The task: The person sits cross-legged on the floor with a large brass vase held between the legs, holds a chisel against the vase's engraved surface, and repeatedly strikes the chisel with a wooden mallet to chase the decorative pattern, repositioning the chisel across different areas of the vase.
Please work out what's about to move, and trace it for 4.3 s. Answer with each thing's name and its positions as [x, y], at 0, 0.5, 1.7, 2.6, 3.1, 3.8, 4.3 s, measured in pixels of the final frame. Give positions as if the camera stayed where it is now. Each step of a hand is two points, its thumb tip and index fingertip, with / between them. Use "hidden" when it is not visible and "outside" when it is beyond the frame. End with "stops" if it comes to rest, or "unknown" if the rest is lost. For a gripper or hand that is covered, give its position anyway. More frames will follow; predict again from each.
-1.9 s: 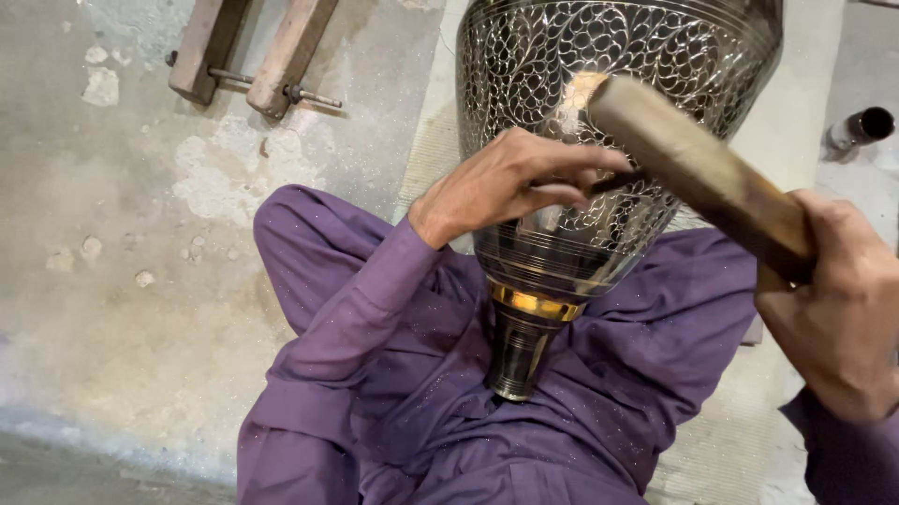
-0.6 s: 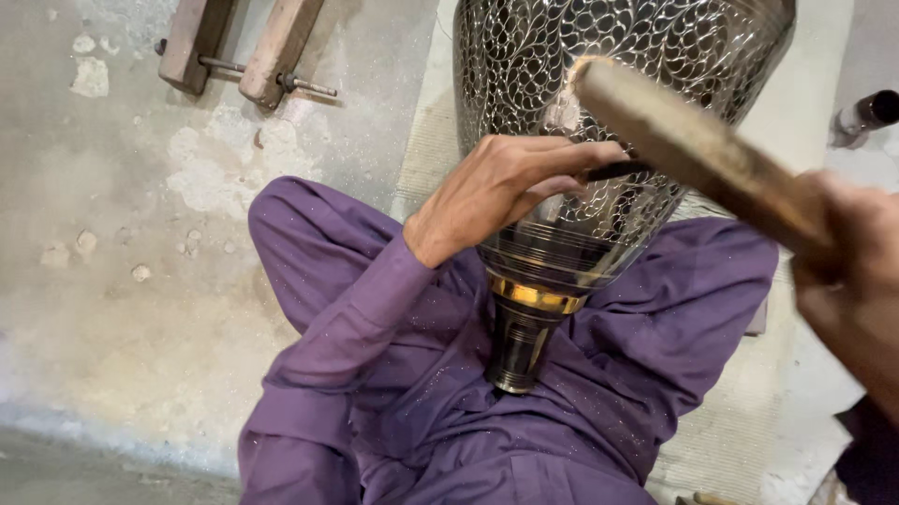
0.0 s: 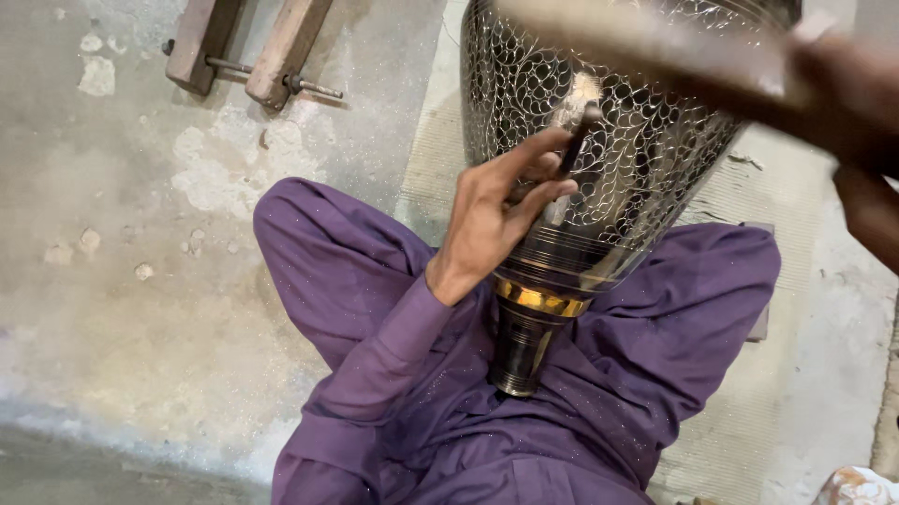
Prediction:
dark metal chisel: [576, 143] [563, 150] [542, 159] [560, 129] [627, 140] [650, 204] [656, 190]
flat wooden mallet: [688, 63] [841, 34] [654, 85] [707, 26] [865, 86] [849, 300] [834, 169]
left hand: [569, 183]/[572, 131] [565, 186]/[560, 130] [553, 181]/[539, 133] [575, 168]/[554, 110] [596, 173]/[626, 119] [592, 185]/[657, 176] [606, 193]/[675, 169]
right hand: [841, 161]/[793, 82] [805, 100]/[757, 33] [770, 83]/[711, 34] [753, 68]/[727, 27] [822, 137]/[822, 110] [775, 258]/[827, 239] [773, 271]/[835, 244]

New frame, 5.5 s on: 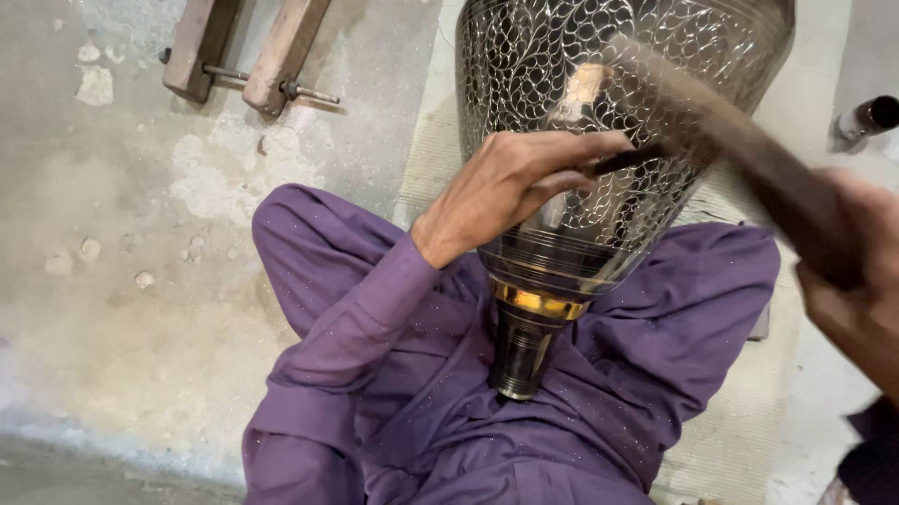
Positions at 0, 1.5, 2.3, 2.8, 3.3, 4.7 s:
dark metal chisel: [624, 160] [566, 127] [586, 121] [639, 134] [659, 187] [665, 231]
flat wooden mallet: [740, 151] [795, 33] [767, 38] [758, 131] [752, 197] [827, 343]
left hand: [591, 183]/[628, 135] [574, 159]/[564, 109] [589, 161]/[584, 104] [605, 176]/[632, 117] [609, 187]/[669, 167] [620, 200]/[683, 198]
right hand: [815, 256]/[827, 217] [819, 102]/[774, 18] [798, 101]/[781, 25] unknown

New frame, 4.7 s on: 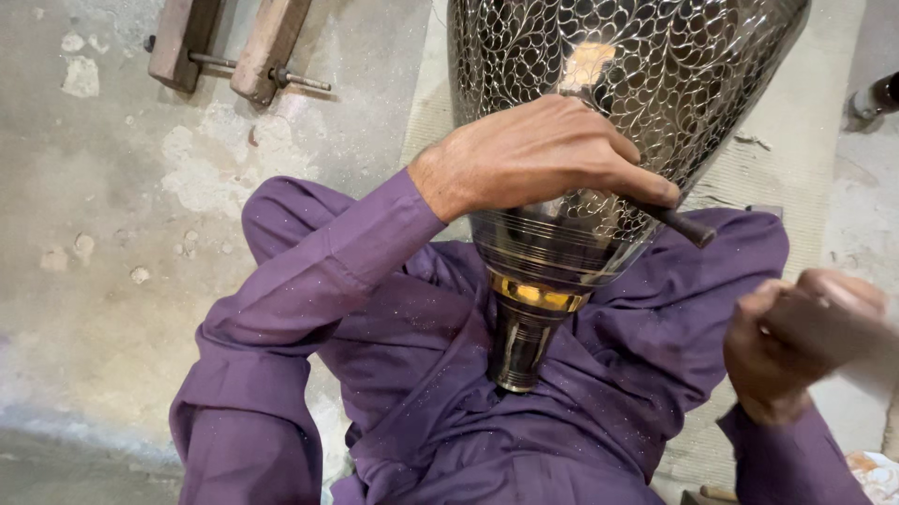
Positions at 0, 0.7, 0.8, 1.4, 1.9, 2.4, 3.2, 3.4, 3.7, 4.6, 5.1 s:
dark metal chisel: [669, 219] [661, 165] [657, 149] [637, 131] [571, 107] [568, 111] [549, 132] [542, 134] [545, 143] [569, 105] [609, 105]
flat wooden mallet: [836, 332] [860, 264] [850, 133] [834, 87] [818, 41] [703, 40] [634, 58] [614, 51] [617, 71] outside [879, 20]
left hand: [621, 188]/[687, 185] [608, 180]/[669, 133] [606, 175]/[660, 122] [591, 165]/[631, 107] [575, 146]/[573, 94] [583, 152]/[568, 93] [580, 154]/[548, 117] [580, 154]/[547, 123] [576, 156]/[540, 123] [586, 146]/[571, 93] [596, 148]/[603, 91]
right hand: [776, 288]/[849, 288] [825, 277]/[842, 256] [849, 259]/[858, 244] [845, 177]/[851, 160] [844, 118]/[848, 97] [816, 57]/[816, 30] [763, 53]/[759, 23] [773, 46]/[770, 16] [746, 47]/[738, 17] [825, 56]/[820, 24] [846, 81]/[842, 49]

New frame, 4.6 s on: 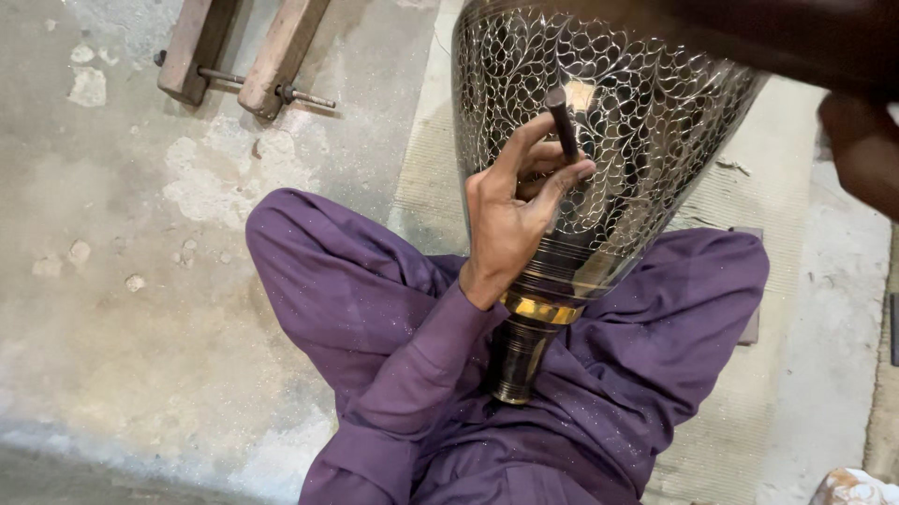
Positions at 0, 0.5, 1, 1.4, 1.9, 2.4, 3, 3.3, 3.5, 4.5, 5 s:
dark metal chisel: [563, 128] [601, 128] [613, 130] [651, 153] [650, 151] [604, 136] [573, 149] [556, 155] [546, 147] [560, 158] [550, 145]
flat wooden mallet: [744, 28] [841, 60] [793, 87] [769, 137] [759, 180] [856, 65] [659, 89] [649, 95] [617, 66] [599, 105] [611, 80]
left hand: [579, 166]/[565, 117] [588, 168]/[596, 116] [588, 171]/[607, 116] [610, 184]/[653, 133] [600, 176]/[653, 142] [585, 173]/[597, 118] [585, 179]/[568, 128] [583, 176]/[553, 133] [580, 173]/[543, 129] [584, 171]/[552, 131] [577, 166]/[545, 125]
right hand: [795, 90]/[789, 62] [814, 113]/[810, 85] [823, 151]/[822, 124] [827, 246]/[832, 230] [783, 266]/[816, 225] [803, 157]/[836, 78] [790, 109]/[791, 32] [787, 108]/[779, 36] [794, 84]/[769, 13] [730, 69]/[662, 20] [767, 49]/outside

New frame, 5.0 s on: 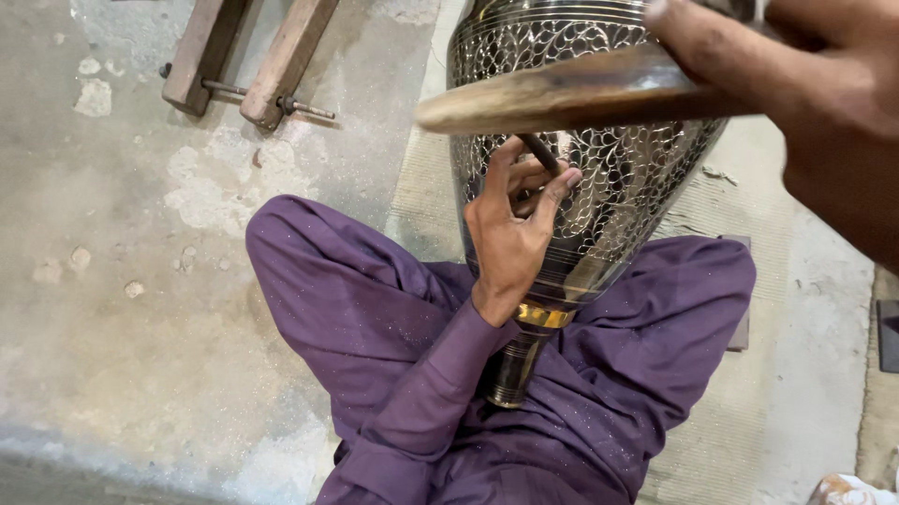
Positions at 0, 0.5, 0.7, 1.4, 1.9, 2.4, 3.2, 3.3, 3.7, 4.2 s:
dark metal chisel: [542, 154] [581, 148] [594, 144] [620, 150] [628, 159] [654, 186] [648, 145] [653, 147] [659, 165] [661, 184]
flat wooden mallet: [597, 93] [656, 46] [685, 79] [746, 110] [767, 153] [841, 245] [816, 218] [805, 294] [768, 213] [825, 224]
left hand: [568, 175]/[537, 135] [586, 185]/[573, 127] [585, 182]/[588, 125] [591, 185]/[615, 135] [597, 193]/[631, 138] [608, 209]/[664, 170] [603, 182]/[656, 118] [607, 184]/[664, 120] [607, 192]/[673, 143] [613, 196]/[678, 158]
right hand: [741, 64]/[676, 18] [809, 102]/[771, 37] [829, 132]/[801, 62] [837, 203]/[821, 140] [818, 231]/[832, 176] [795, 276]/[838, 221] [715, 304]/[769, 274] [701, 302]/[734, 281] [689, 311]/[711, 303] [736, 292]/[765, 299]

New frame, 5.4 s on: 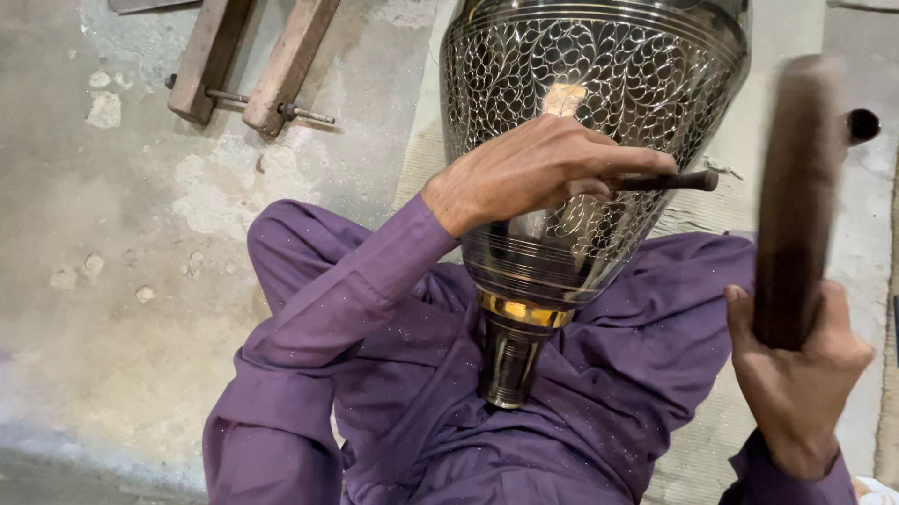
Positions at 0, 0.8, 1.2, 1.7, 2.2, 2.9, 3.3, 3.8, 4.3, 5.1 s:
dark metal chisel: [660, 182] [641, 149] [632, 151] [633, 152] [645, 167] [632, 153] [647, 171] [637, 170] [568, 177] [557, 189]
flat wooden mallet: [796, 203] [769, 206] [786, 169] [849, 127] [840, 146] [850, 134] [744, 147] [834, 141] [828, 121] [607, 118]
left hand: [606, 189]/[675, 159] [603, 187]/[641, 130] [597, 190]/[629, 130] [597, 190]/[632, 128] [605, 200]/[647, 143] [598, 196]/[630, 130] [608, 199]/[655, 145] [601, 201]/[638, 149] [569, 210]/[565, 157] [563, 210]/[553, 168]
right hand: [733, 301]/[773, 300] [722, 300]/[763, 300] [769, 284]/[835, 228] [823, 237]/[831, 226] [788, 237]/[814, 178] [812, 244]/[826, 226] [803, 248]/[815, 221] [777, 257]/[822, 229] [799, 229]/[826, 193] [767, 162]/[701, 85]

